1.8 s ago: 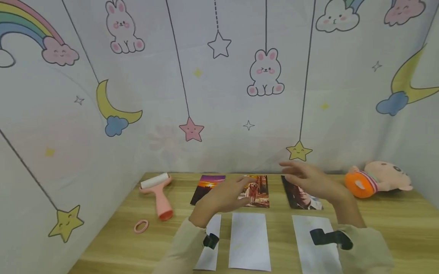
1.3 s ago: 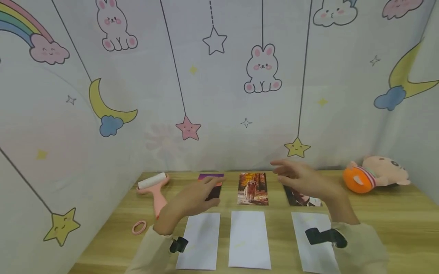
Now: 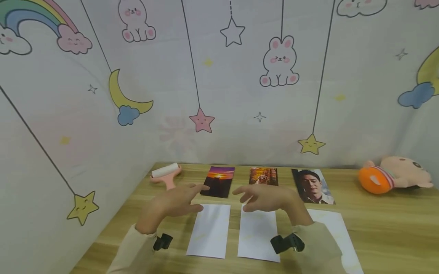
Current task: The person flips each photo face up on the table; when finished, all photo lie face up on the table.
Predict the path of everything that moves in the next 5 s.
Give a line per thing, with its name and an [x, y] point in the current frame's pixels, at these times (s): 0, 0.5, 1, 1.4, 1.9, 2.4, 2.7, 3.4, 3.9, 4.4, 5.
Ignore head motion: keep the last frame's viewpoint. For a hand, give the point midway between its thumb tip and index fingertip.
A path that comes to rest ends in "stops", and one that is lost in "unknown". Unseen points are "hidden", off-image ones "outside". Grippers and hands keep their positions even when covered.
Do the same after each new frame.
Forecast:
left hand: [203, 197] [198, 209] [193, 219] [194, 220] [198, 219] [201, 223] [202, 227] [205, 234] [204, 236] [204, 233] [203, 229]
right hand: [233, 202] [225, 214] [225, 222] [225, 223] [225, 222] [222, 219] [222, 218] [221, 218] [224, 218] [227, 218] [223, 214]

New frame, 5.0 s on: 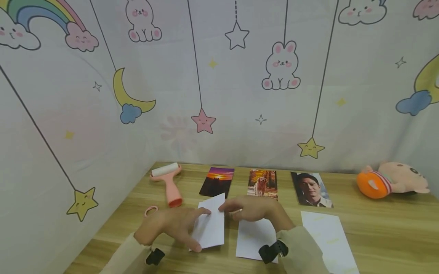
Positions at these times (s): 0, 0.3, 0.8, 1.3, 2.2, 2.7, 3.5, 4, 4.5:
photo of man with coffee cup: [210, 223] [212, 220] [214, 217] [212, 220] [200, 221] [201, 223] [203, 228] [204, 229] [206, 231]
left hand: [202, 228] [201, 223] [211, 214] [214, 215] [191, 214] [186, 219] [187, 226] [194, 225] [210, 216]
right hand: [223, 213] [222, 209] [221, 203] [216, 200] [208, 209] [211, 217] [216, 222] [216, 216] [233, 214]

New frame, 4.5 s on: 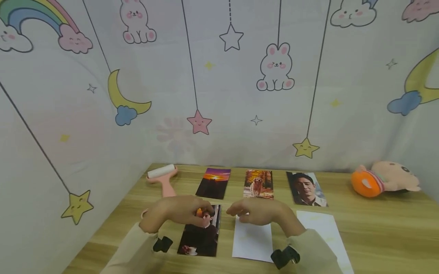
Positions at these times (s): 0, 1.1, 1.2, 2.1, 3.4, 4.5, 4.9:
photo of motorcycle: [252, 236] [252, 236] [252, 236] [255, 232] [256, 231] [253, 230] [255, 226]
left hand: [206, 217] [236, 218] [236, 218] [240, 222] [253, 237] [251, 233] [251, 227]
right hand: [229, 215] [261, 211] [263, 212] [268, 219] [266, 217] [267, 216] [266, 208]

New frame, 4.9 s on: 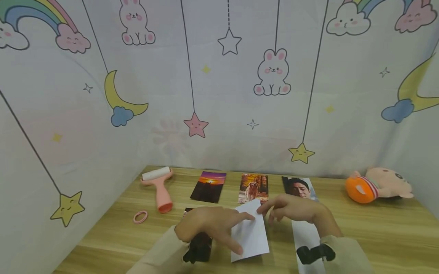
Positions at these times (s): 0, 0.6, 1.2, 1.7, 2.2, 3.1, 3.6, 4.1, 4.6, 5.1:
photo of motorcycle: [250, 231] [252, 233] [255, 218] [255, 209] [252, 218] [255, 236] [261, 242] [296, 236] stops
left hand: [245, 231] [252, 222] [243, 207] [240, 205] [234, 221] [233, 236] [250, 231] [282, 233] [294, 241] [294, 246]
right hand: [261, 212] [254, 204] [258, 199] [261, 199] [263, 201] [266, 221] [277, 218] [307, 217] [323, 217] [327, 223]

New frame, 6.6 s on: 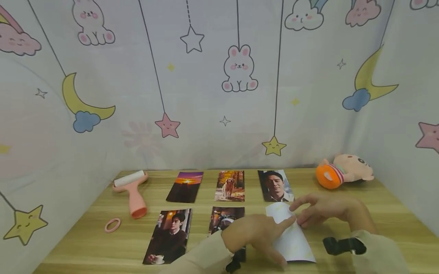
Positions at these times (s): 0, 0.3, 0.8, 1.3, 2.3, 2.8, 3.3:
left hand: [286, 238] [286, 241] [283, 242] [279, 242] [286, 225] [280, 229] [271, 241]
right hand: [291, 213] [292, 212] [299, 210] [295, 208] [280, 198] [286, 198] [286, 211]

